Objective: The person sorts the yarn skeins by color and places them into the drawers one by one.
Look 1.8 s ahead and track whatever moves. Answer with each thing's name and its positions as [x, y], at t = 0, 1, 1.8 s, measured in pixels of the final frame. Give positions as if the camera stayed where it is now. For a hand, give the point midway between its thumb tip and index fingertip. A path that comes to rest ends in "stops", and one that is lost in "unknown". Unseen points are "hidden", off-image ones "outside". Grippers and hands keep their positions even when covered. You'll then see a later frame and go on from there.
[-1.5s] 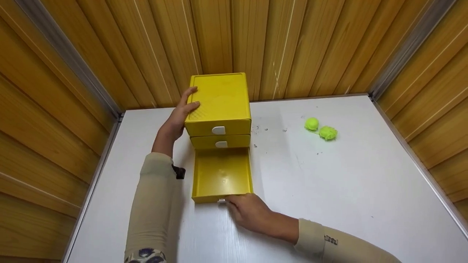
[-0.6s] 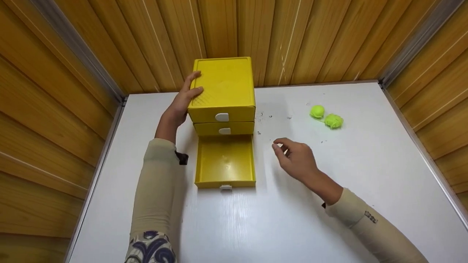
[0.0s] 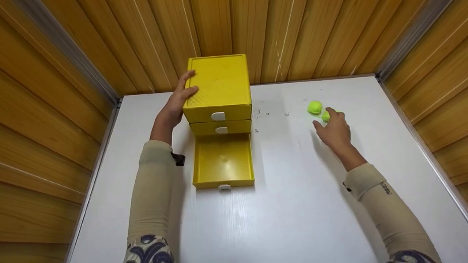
right hand: [325, 117] [336, 118] [337, 116]

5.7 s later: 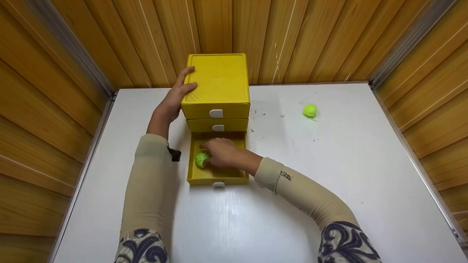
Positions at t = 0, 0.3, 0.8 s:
right hand: [206, 159] [210, 154] [236, 150]

